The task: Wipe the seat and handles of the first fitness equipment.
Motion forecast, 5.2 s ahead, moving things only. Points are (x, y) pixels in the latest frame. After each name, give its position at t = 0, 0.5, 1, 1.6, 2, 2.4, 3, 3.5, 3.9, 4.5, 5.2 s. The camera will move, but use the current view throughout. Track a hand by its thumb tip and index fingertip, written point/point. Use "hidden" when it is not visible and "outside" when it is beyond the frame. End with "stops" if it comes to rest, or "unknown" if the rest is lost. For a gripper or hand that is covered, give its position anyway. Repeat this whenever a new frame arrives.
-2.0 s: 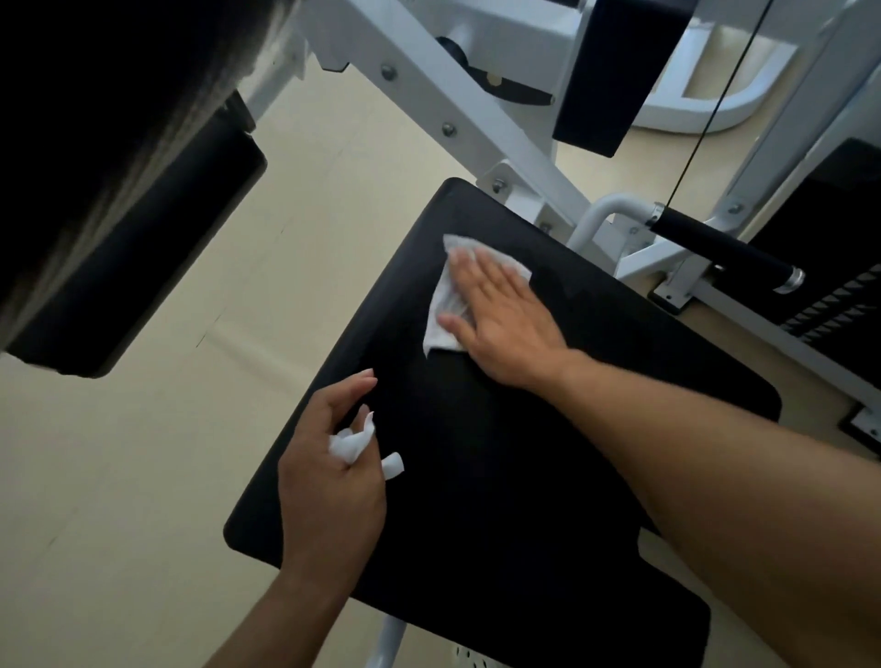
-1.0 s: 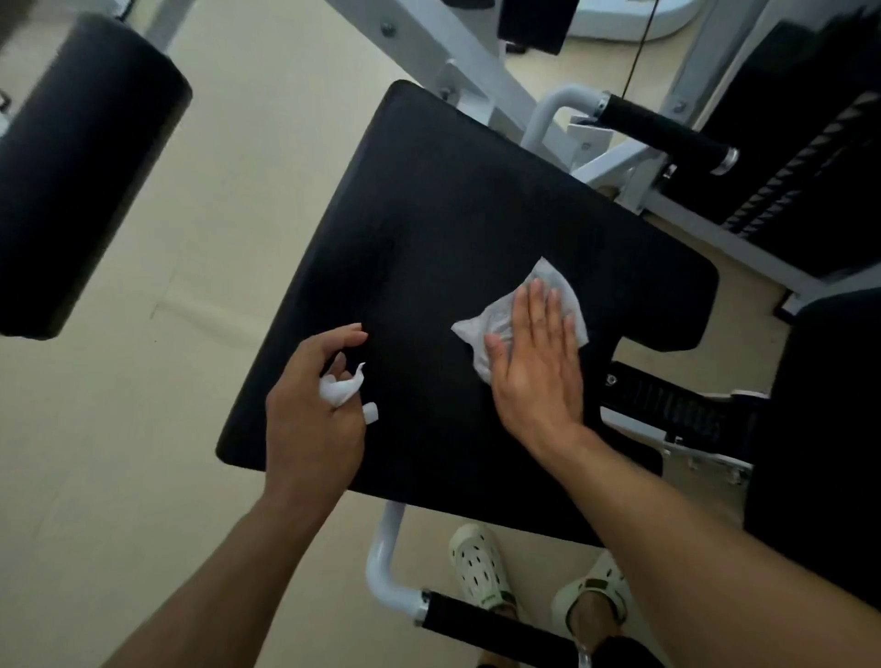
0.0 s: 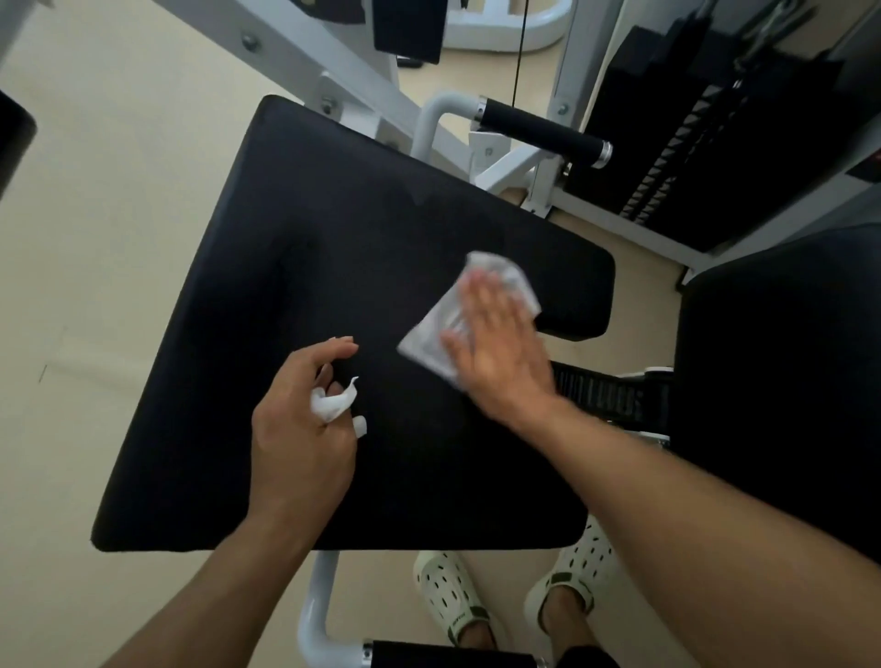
white wet wipe: (457, 314) (455, 479) (522, 255) (340, 186) (295, 153) (269, 158) (171, 390) (390, 364) (229, 286) (540, 255) (616, 182)
crumpled white wipe: (333, 402) (388, 396) (385, 365) (271, 341) (299, 340) (212, 334) (86, 357) (204, 378) (147, 400) (403, 349) (445, 227)
left hand: (340, 398)/(354, 347) (396, 398)/(410, 345) (390, 369)/(404, 321) (286, 339)/(285, 286) (309, 344)/(317, 288) (234, 331)/(230, 269) (106, 338)/(102, 282) (221, 367)/(219, 318) (173, 372)/(158, 335) (391, 360)/(414, 299) (437, 222)/(445, 186)
right hand: (450, 327)/(472, 275) (428, 527)/(448, 460) (508, 258)/(546, 225) (337, 193)/(342, 138) (300, 149)/(312, 99) (270, 152)/(291, 99) (136, 513)/(125, 478) (375, 390)/(389, 333) (205, 383)/(185, 317) (517, 266)/(541, 234) (661, 168)/(630, 181)

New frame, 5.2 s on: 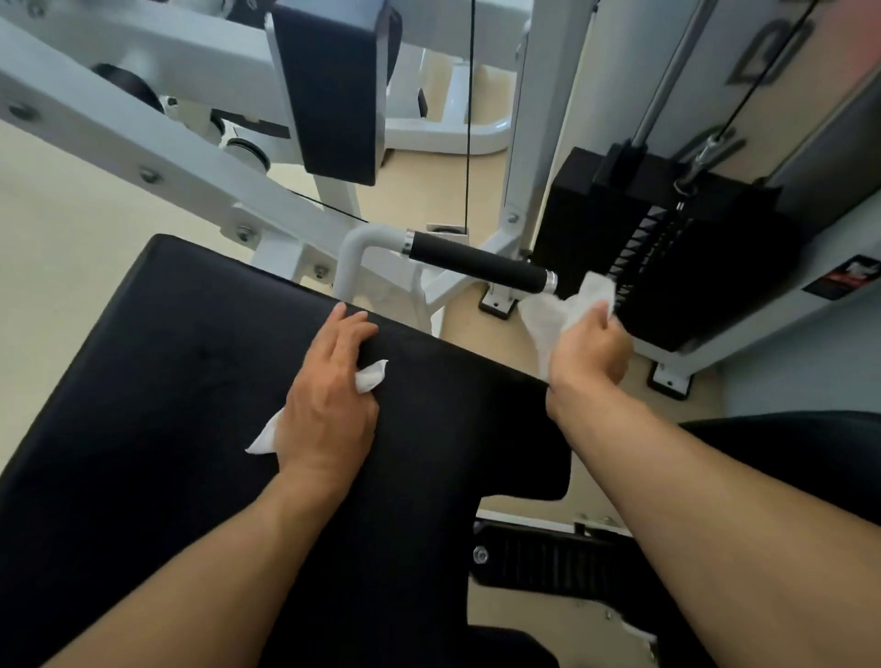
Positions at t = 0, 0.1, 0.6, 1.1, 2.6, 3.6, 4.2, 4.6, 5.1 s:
white wet wipe: (564, 314) (570, 215) (432, 247) (435, 258) (486, 401) outside outside (315, 523) (306, 426)
crumpled white wipe: (366, 377) (380, 363) (393, 360) (396, 362) (386, 396) outside outside outside outside
left hand: (355, 373)/(365, 331) (361, 359)/(372, 315) (374, 354)/(384, 303) (370, 361)/(385, 300) (376, 417)/(373, 333) outside outside outside outside
right hand: (611, 304)/(579, 313) (590, 216)/(559, 239) (434, 260)/(434, 234) (429, 264)/(425, 214) (511, 424)/(495, 385) outside outside (285, 561)/(335, 466) (285, 455)/(318, 378)

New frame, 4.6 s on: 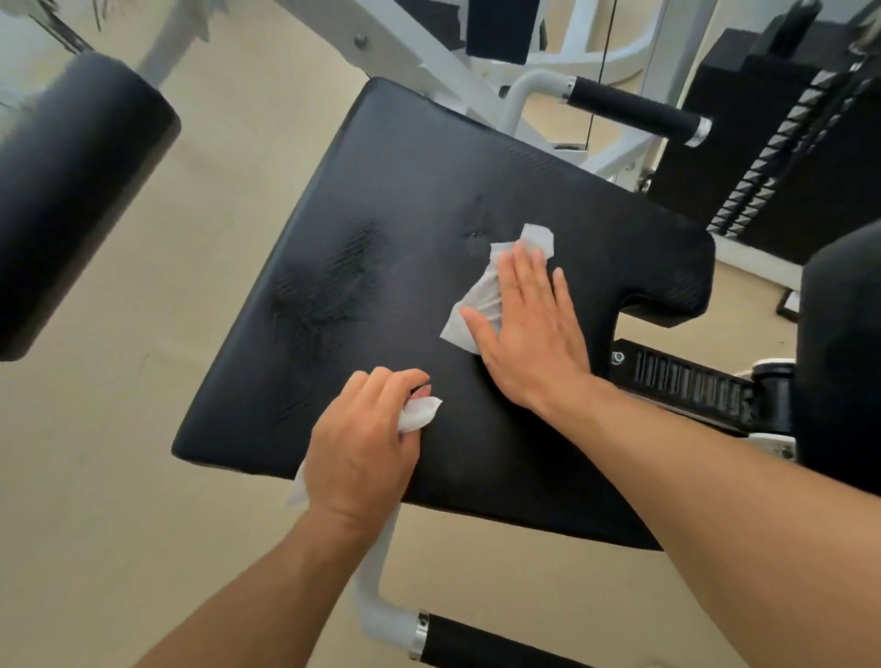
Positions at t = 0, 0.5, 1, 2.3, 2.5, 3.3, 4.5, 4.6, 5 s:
white wet wipe: (491, 287) (482, 222) (444, 199) (323, 406) (442, 456) (461, 640) outside outside outside
crumpled white wipe: (417, 413) (422, 415) (422, 416) (237, 531) (323, 577) (418, 521) stops
left hand: (418, 384)/(413, 381) (411, 401)/(416, 379) (406, 399)/(414, 369) (240, 506)/(239, 477) (326, 560)/(345, 548) (404, 519)/(422, 497) stops
right hand: (470, 306)/(508, 248) (468, 237)/(492, 188) (431, 222)/(446, 169) (329, 470)/(323, 406) (458, 492)/(440, 464) (447, 666)/(461, 608) outside/(547, 590) outside/(530, 577) outside/(510, 576)

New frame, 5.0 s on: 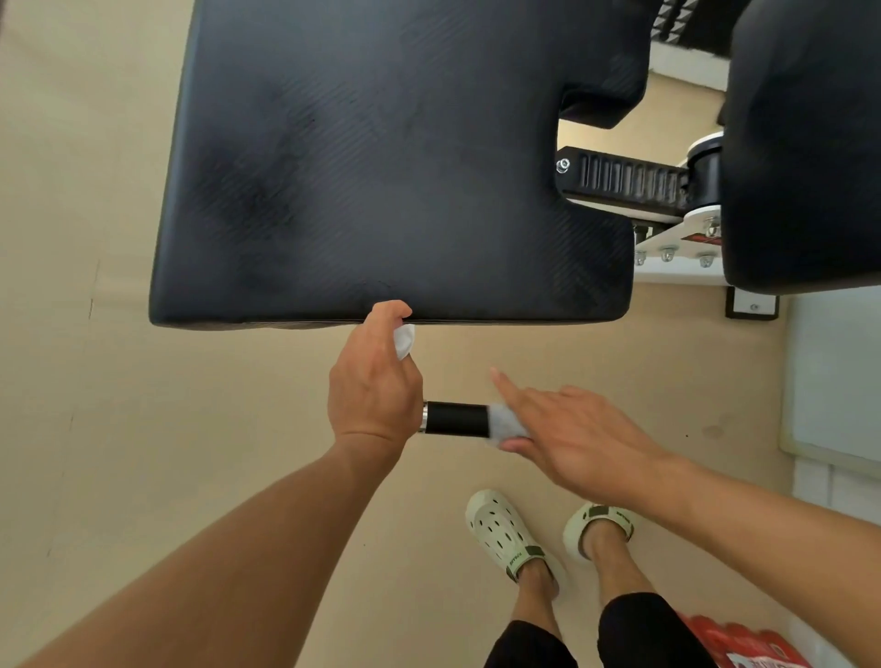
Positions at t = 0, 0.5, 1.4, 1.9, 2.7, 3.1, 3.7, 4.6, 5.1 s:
white wet wipe: (505, 423) (469, 418) (622, 476) hidden hidden hidden hidden hidden hidden
crumpled white wipe: (403, 340) (402, 340) (391, 527) hidden hidden hidden hidden hidden hidden
left hand: (388, 335)/(400, 317) (389, 343)/(401, 313) (412, 501)/(426, 484) unknown
right hand: (503, 441)/(489, 363) (464, 439)/(451, 363) (638, 471)/(626, 462) unknown

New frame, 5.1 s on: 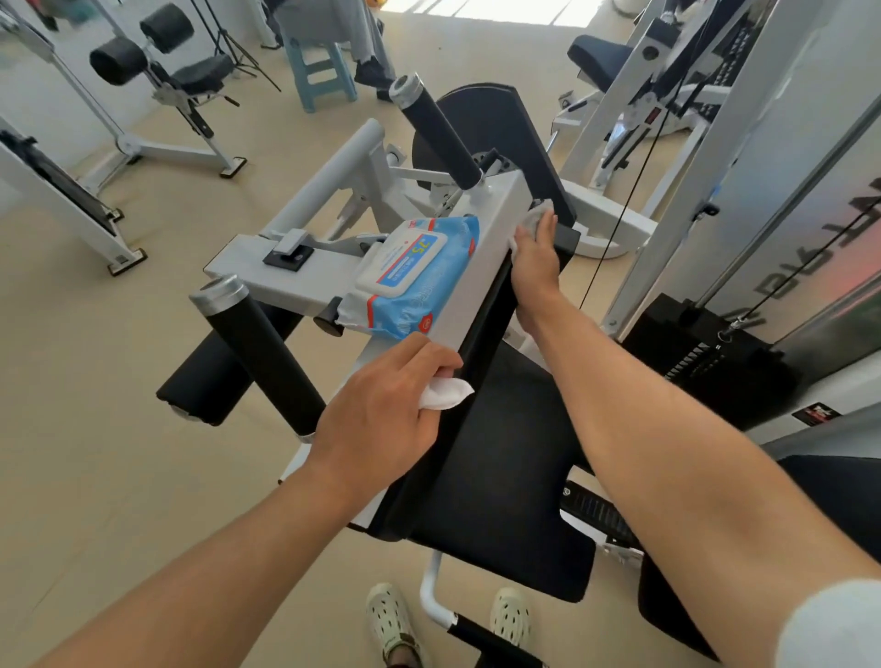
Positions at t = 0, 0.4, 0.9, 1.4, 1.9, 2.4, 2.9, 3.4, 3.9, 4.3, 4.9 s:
white wet wipe: (534, 220) (514, 362) (273, 403) (232, 307) (255, 352) (232, 351) (406, 346) (406, 156) (427, 157) (392, 131) (387, 118)
crumpled white wipe: (445, 394) (440, 396) (170, 450) (160, 431) (152, 421) (96, 455) (158, 316) (311, 134) (365, 104) (356, 103) (340, 100)
left hand: (447, 395)/(454, 366) (446, 388)/(450, 366) (198, 417)/(199, 417) (187, 404)/(178, 405) (171, 391)/(180, 388) (86, 394)/(144, 382) (160, 285)/(211, 286) (328, 110)/(337, 111) (387, 73)/(388, 76) (376, 73)/(378, 77) (363, 69)/(364, 69)
right hand: (524, 219)/(553, 208) (497, 368)/(497, 348) (242, 471)/(278, 405) (221, 307)/(278, 250) (249, 347)/(305, 291) (227, 333)/(285, 264) (425, 342)/(416, 324) (410, 140)/(431, 92) (426, 150)/(435, 127) (392, 113)/(414, 101) (379, 90)/(416, 77)

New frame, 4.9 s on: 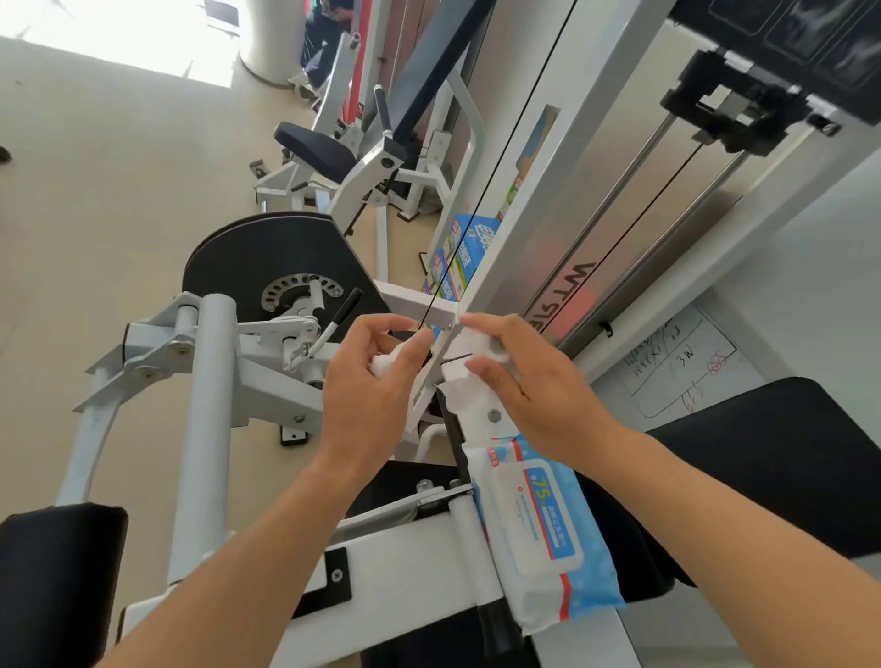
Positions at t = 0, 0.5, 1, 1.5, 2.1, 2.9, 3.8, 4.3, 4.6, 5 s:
white wet wipe: (471, 375) (470, 375) (480, 364) (382, 424) (459, 454) hidden outside outside outside (488, 617)
crumpled white wipe: (385, 362) (380, 368) (359, 378) (302, 384) (283, 398) (293, 404) (338, 661) outside outside outside
left hand: (424, 327)/(416, 323) (418, 332)/(409, 330) (393, 340)/(386, 340) (329, 353)/(324, 352) (300, 365)/(298, 368) (310, 373)/(308, 377) (436, 667)/(416, 651) outside outside outside
right hand: (477, 357)/(465, 316) (461, 354)/(469, 335) (467, 364)/(473, 340) (398, 418)/(381, 402) (404, 459)/(426, 452) (462, 468)/(463, 455) (507, 564)/(427, 619) outside outside outside/(504, 645)

